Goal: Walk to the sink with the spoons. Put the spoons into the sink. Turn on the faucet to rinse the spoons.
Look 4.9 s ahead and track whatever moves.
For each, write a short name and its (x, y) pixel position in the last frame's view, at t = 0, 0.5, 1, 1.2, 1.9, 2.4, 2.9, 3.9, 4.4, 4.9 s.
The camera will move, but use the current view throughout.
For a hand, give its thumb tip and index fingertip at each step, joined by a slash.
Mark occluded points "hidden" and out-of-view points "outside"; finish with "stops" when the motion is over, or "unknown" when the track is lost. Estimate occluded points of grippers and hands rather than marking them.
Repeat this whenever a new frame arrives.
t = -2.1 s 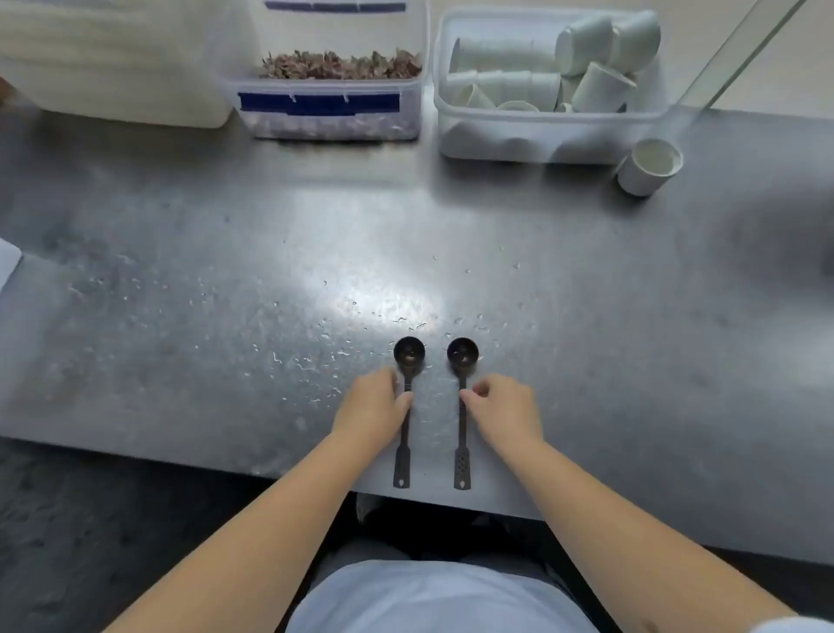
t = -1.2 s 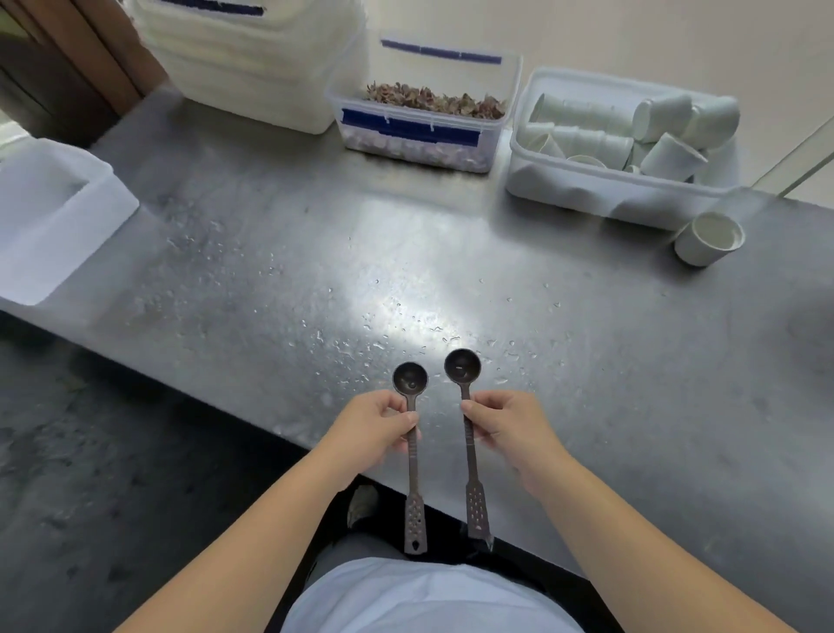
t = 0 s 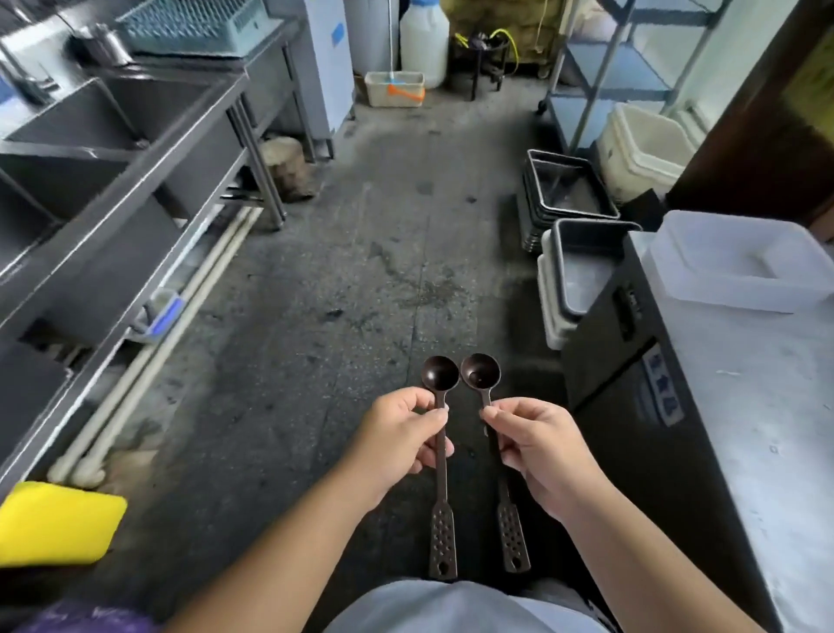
dark brown long-handled measuring spoon: (442, 467) (336, 334) (246, 261) (188, 252) (55, 206) (24, 228) (84, 290) (105, 302) stops
dark brown long-handled measuring spoon: (496, 463) (360, 287) (245, 194) (179, 187) (33, 146) (15, 173) (79, 241) (68, 239) stops
left hand: (443, 413)/(447, 421) (316, 286)/(321, 290) (211, 221)/(216, 223) (151, 216)/(156, 217) (12, 176)/(14, 176) outside (65, 284)/(54, 277) (2, 247)/(4, 266) outside outside
right hand: (479, 412)/(483, 425) (345, 278)/(349, 280) (230, 206)/(240, 203) (172, 203)/(178, 197) (33, 165)/(33, 160) (22, 186)/(20, 184) (89, 248)/(84, 244) (36, 223)/(41, 226) outside outside

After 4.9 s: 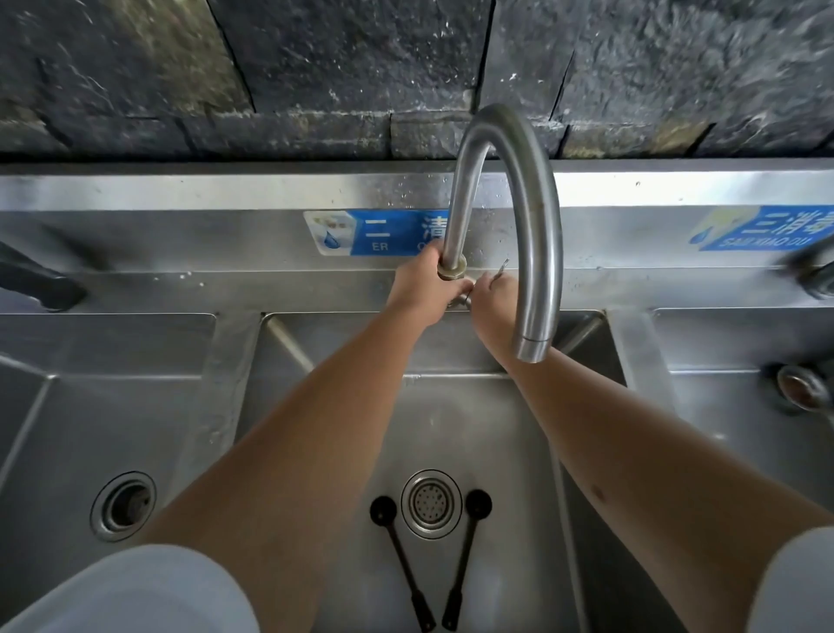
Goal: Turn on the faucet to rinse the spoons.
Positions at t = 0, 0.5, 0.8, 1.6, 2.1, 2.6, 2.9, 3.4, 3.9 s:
dark brown long-handled measuring spoon: (465, 560) (465, 560) (465, 560) (465, 560) (465, 560) (475, 578) (498, 605) (532, 596) (538, 592)
left hand: (469, 281)/(457, 269) (470, 280)/(460, 266) (471, 280)/(461, 263) (463, 309)/(427, 275) (467, 536)/(458, 523) (463, 545)/(472, 545) (483, 507)/(491, 497) (489, 463)/(484, 495) (506, 484)/(521, 473)
right hand: (482, 284)/(478, 297) (487, 287)/(481, 298) (487, 288)/(477, 298) (478, 326)/(492, 321) (480, 520)/(489, 522) (469, 549)/(473, 563) (487, 553)/(476, 557) (503, 528)/(489, 542) (508, 516)/(492, 529)

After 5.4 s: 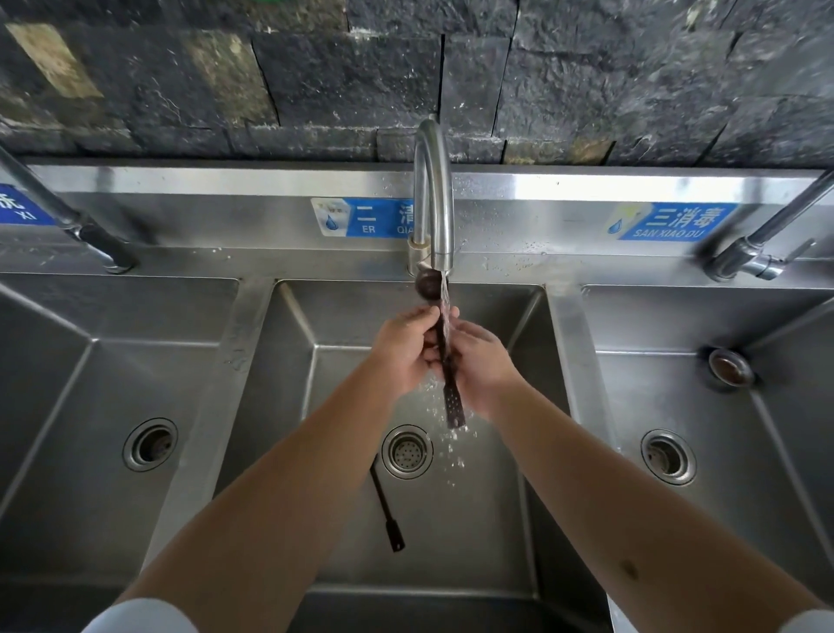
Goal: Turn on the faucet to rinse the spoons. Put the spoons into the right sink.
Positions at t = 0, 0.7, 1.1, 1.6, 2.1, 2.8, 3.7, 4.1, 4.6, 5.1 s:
dark brown long-handled measuring spoon: (444, 350) (456, 461) (456, 445) (445, 338) (436, 301) (452, 515) (558, 533) (737, 508) (671, 535) (664, 527)
left hand: (440, 312)/(458, 314) (452, 416)/(458, 428) (446, 415)/(459, 414) (439, 322)/(453, 312) (430, 285)/(444, 278) (445, 492)/(456, 487) (549, 499)/(554, 496) (729, 491)/(742, 489) (674, 527)/(674, 529) (669, 507)/(655, 499)
right hand: (436, 331)/(424, 327) (448, 448)/(439, 441) (449, 433)/(439, 422) (439, 329)/(428, 321) (426, 290)/(419, 286) (451, 497)/(433, 491) (550, 508)/(548, 514) (733, 508)/(735, 505) (675, 540)/(674, 530) (668, 525)/(670, 528)

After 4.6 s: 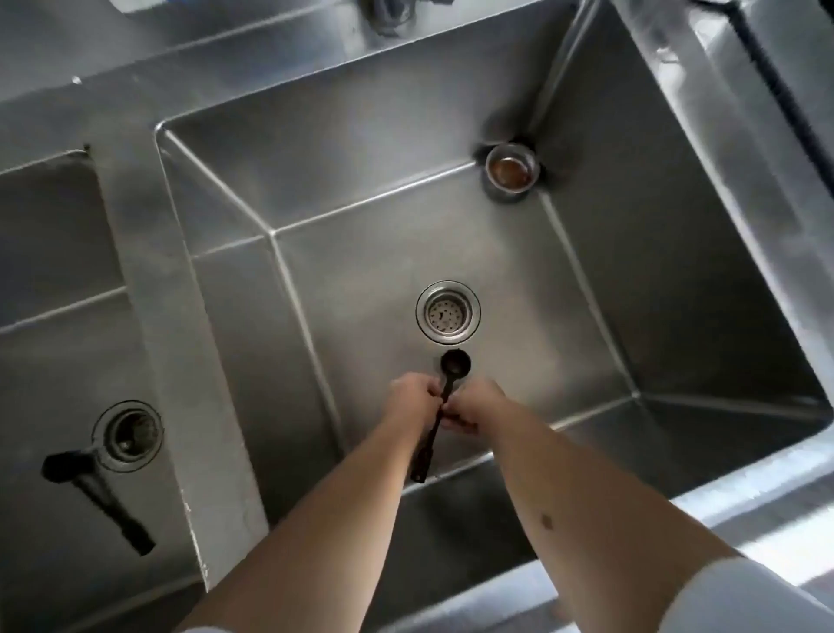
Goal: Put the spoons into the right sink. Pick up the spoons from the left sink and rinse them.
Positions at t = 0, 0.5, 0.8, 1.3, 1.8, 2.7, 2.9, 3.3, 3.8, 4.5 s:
dark brown long-handled measuring spoon: (104, 504) (104, 504) (104, 504) (104, 504) (95, 507) (90, 514) (91, 513) (79, 500) (57, 509) outside
dark brown long-handled measuring spoon: (438, 415) (435, 406) (412, 409) stops
left hand: (439, 406)/(442, 405) (436, 383)/(427, 376) (386, 359)/(363, 318) outside (42, 533)/(50, 519) (17, 513)/(9, 509) outside/(1, 467) outside outside outside
right hand: (446, 416)/(442, 408) (439, 401)/(446, 402) (390, 371)/(418, 346) outside (57, 515)/(85, 493) (1, 535)/outside outside outside outside outside

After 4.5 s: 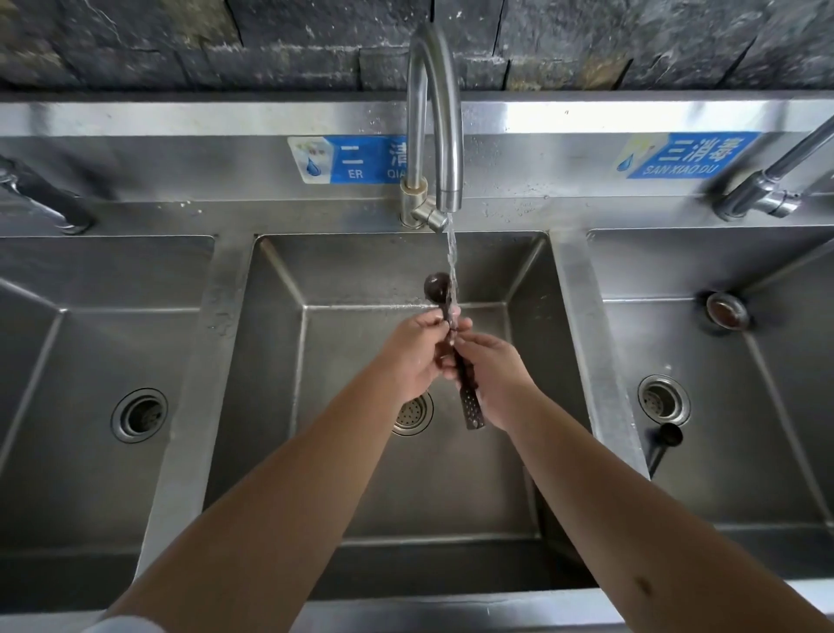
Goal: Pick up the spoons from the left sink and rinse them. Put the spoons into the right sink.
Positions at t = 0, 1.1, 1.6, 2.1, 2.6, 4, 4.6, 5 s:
dark brown long-handled measuring spoon: (457, 352) (454, 375) (464, 417) (445, 287) (456, 274) (681, 438) (615, 445) (617, 448)
left hand: (447, 329)/(464, 319) (454, 347)/(457, 350) (458, 401)/(467, 398) (443, 290)/(461, 274) (453, 270)/(467, 258) (719, 430)/(703, 427) (626, 438)/(621, 433) (622, 436)/(617, 434)
right hand: (454, 347)/(445, 344) (443, 379)/(437, 380) (464, 424)/(449, 412) (444, 299)/(431, 292) (449, 280)/(440, 270) (703, 440)/(698, 444) (633, 448)/(630, 452) (633, 455)/(629, 461)

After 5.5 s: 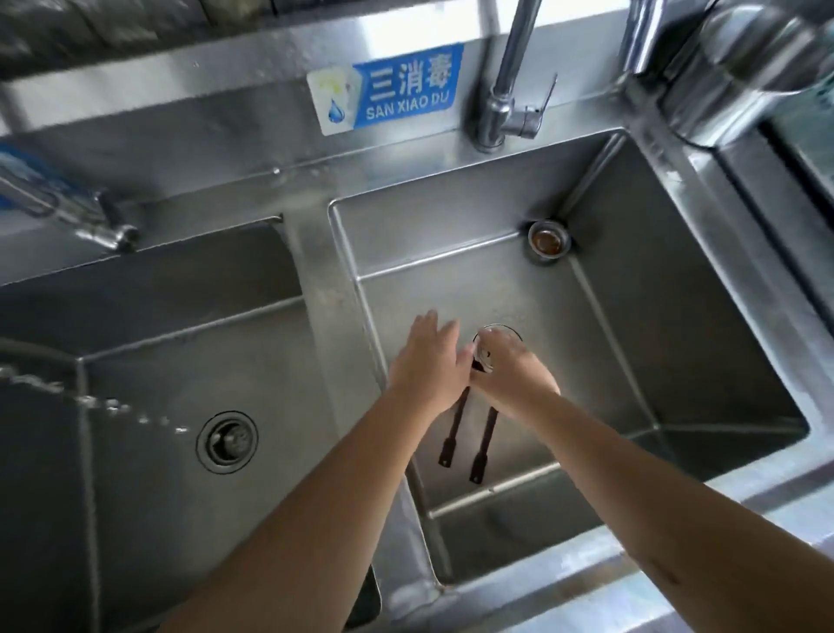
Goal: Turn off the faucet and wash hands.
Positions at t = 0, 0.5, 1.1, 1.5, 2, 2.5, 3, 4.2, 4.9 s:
left hand: (467, 342)/(449, 316) (241, 383)/(207, 336) (5, 382)/(5, 334) (31, 285)/outside (56, 285)/(41, 194) (52, 294)/(37, 193) (98, 427)/(61, 352) (266, 556)/(229, 452) (501, 434)/(478, 378)
right hand: (462, 365)/(474, 338) (265, 424)/(284, 323) (57, 387)/(85, 331) (70, 296)/(122, 224) (113, 284)/(86, 210) (127, 297)/(87, 236) (139, 410)/(135, 326) (273, 552)/(328, 426) (501, 437)/(519, 406)

